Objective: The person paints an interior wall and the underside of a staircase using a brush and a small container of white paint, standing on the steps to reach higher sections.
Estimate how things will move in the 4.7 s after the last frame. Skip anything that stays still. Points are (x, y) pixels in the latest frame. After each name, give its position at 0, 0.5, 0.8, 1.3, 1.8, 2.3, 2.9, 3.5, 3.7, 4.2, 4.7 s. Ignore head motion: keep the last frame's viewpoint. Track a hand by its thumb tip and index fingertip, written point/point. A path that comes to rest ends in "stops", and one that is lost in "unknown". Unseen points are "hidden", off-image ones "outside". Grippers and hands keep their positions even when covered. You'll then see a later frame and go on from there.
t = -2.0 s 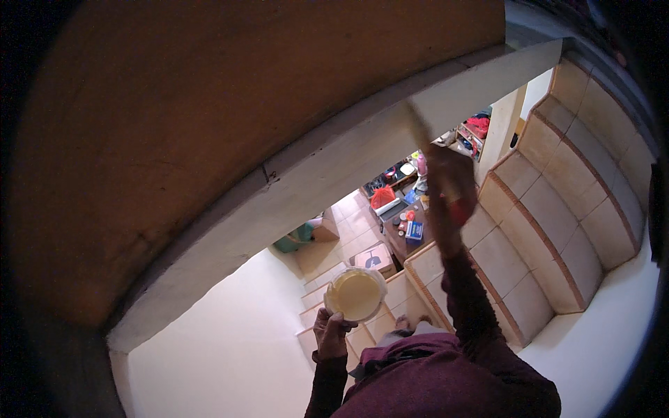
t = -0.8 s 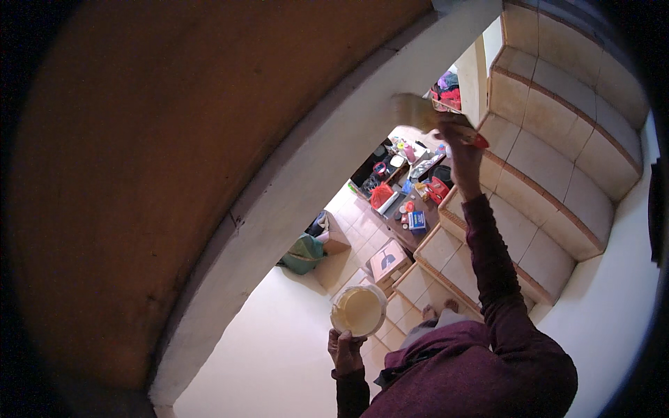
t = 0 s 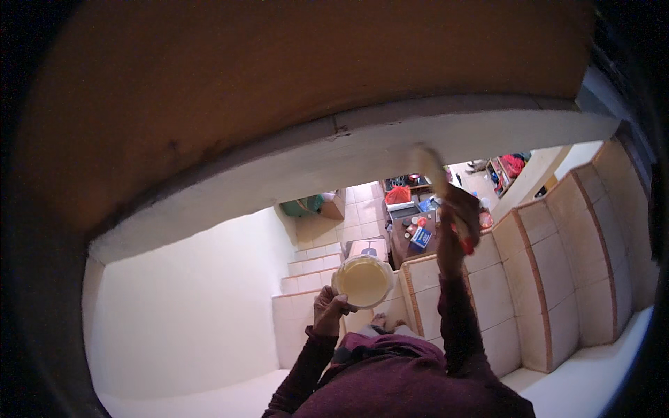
paintbrush with red-tipped handle: (444, 191) (280, 250) (324, 208) (261, 235) (497, 239) (508, 236) (549, 238) (624, 200) (644, 213) hidden (629, 198)
small plastic paint container: (364, 281) (366, 277) (347, 288) (348, 277) hidden hidden hidden (509, 267) (538, 258) (594, 202) (590, 211)
left hand: (343, 295)/(341, 295) (342, 298)/(340, 295) (333, 302)/(330, 299) (323, 305)/(323, 306) (390, 235)/(391, 233) (420, 208)/(419, 208) (463, 212)/(460, 213) (487, 270)/(480, 271) (519, 262)/(507, 265) (580, 210)/(569, 208) (578, 224)/(569, 219)
right hand: (432, 212)/(434, 199) (290, 267)/(276, 258) (330, 232)/(317, 224) (271, 260)/(257, 249) (497, 274)/(503, 258) (535, 261)/(536, 247) (566, 253)/(565, 239) (635, 213)/(629, 203) (652, 217)/(646, 211) unknown

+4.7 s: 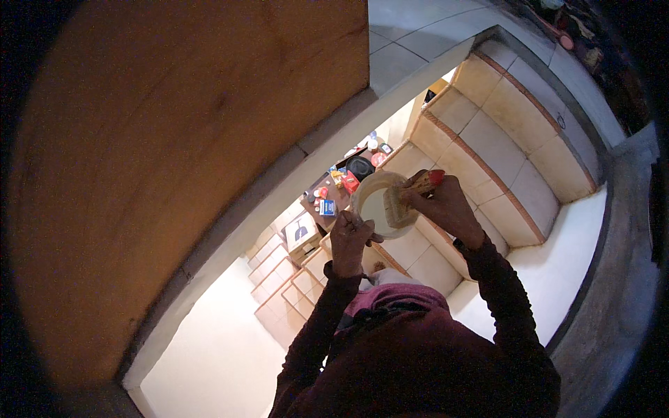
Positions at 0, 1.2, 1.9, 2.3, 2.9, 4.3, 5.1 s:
paintbrush with red-tipped handle: (411, 193) (370, 209) (333, 200) (291, 218) (242, 274) (221, 289) (206, 296)
small plastic paint container: (384, 205) (333, 222) (286, 287) (279, 310) (272, 319) (267, 327) (268, 332)
left hand: (369, 223)/(361, 222) (321, 241)/(318, 241) (279, 304)/(278, 303) (275, 325)/(275, 327) (268, 336)/(268, 338) (270, 342)/(269, 340) (273, 345)/(274, 345)
right hand: (404, 197)/(410, 191) (385, 205)/(378, 199) (330, 210)/(332, 202) (299, 225)/(298, 220) (254, 282)/(243, 280) (228, 302)/(220, 299) (214, 305)/(207, 304)

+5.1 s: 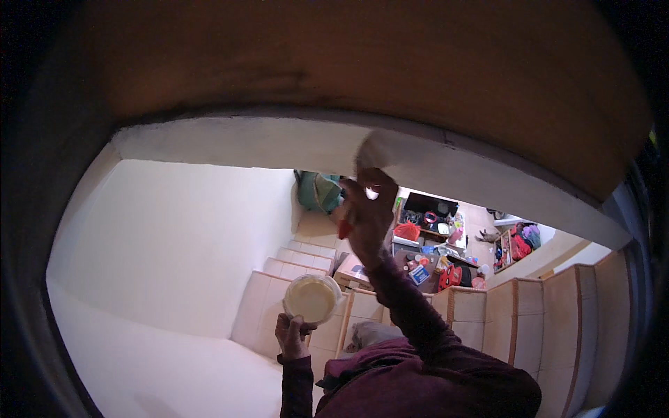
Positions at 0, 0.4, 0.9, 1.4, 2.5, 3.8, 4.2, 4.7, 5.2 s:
paintbrush with red-tipped handle: (363, 178) (414, 187) (317, 190) (413, 221) (314, 281) (277, 289) (250, 232) (209, 157) (176, 162)
small plastic paint container: (311, 300) (306, 304) (298, 311) (294, 316) (297, 308) (259, 308) (252, 303) (254, 306) (253, 309)
left hand: (298, 316)/(295, 318) (297, 323)/(295, 326) (294, 333)/(292, 337) (291, 336)/(289, 339) (300, 323)/(299, 327) (258, 321)/(259, 323) (249, 316)/(249, 320) (253, 318)/(254, 321) (253, 321)/(253, 324)
right hand: (350, 199)/(350, 185) (405, 198)/(403, 192) (312, 202)/(314, 194) (398, 228)/(400, 220) (316, 281)/(312, 275) (281, 284)/(279, 282) (267, 235)/(264, 231) (202, 163)/(207, 154) (174, 160)/(164, 152)

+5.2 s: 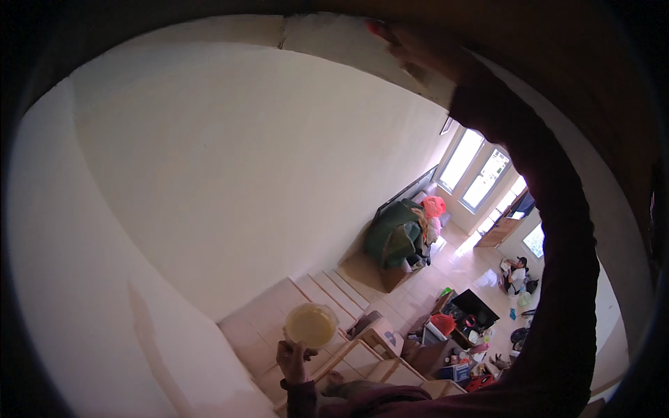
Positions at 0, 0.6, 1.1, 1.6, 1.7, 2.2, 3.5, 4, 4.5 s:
paintbrush with red-tipped handle: (400, 52) (519, 113) (373, 31) (417, 50) (368, 35) (555, 126) (355, 272) (341, 289) (337, 263)
small plastic paint container: (310, 326) (314, 329) (314, 332) (299, 325) (296, 329) (299, 328) (320, 302) (299, 305) (286, 292)
left hand: (301, 342)/(296, 345) (302, 344)/(296, 346) (303, 346)/(297, 349) (290, 340)/(284, 344) (288, 343)/(282, 348) (288, 341)/(283, 344) (308, 315)/(302, 320) (290, 319)/(284, 323) (273, 308)/(269, 312)
right hand: (402, 47)/(397, 29) (485, 87)/(489, 76) (373, 29)/(369, 19) (400, 36)/(405, 28) (360, 29)/(365, 21) (548, 129)/(555, 118) (357, 269)/(358, 261) (353, 281)/(348, 281) (346, 258)/(339, 258)

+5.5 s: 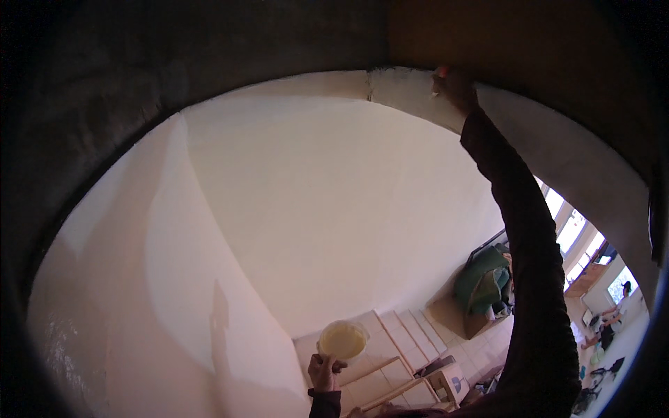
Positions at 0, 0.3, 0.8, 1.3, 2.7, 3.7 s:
paintbrush with red-tipped handle: (439, 80) (427, 71) (432, 94) (450, 103) (474, 112) (419, 285)
right hand: (433, 76)/(438, 79) (423, 67)/(427, 63) (428, 95)/(434, 91) (444, 95)/(453, 88) (463, 109)/(468, 102) (421, 281)/(421, 275)

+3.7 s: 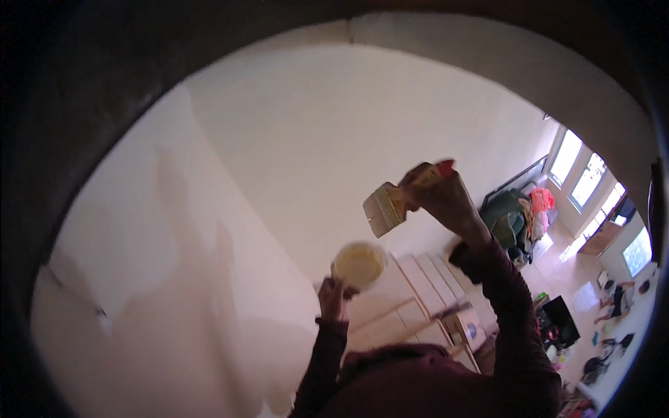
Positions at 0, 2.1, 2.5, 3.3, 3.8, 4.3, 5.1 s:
paintbrush with red-tipped handle: (406, 195) (506, 76) (553, 100) (473, 71) (548, 77) (443, 24) (593, 116)
small plastic paint container: (359, 265) (358, 265) (359, 267) (355, 268) (349, 269) (347, 273) (364, 265)
right hand: (407, 191)/(407, 186) (508, 82)/(513, 74) (545, 99)/(549, 95) (452, 81)/(458, 73) (543, 76)/(545, 67) (438, 33)/(438, 26) (584, 142)/(582, 118)

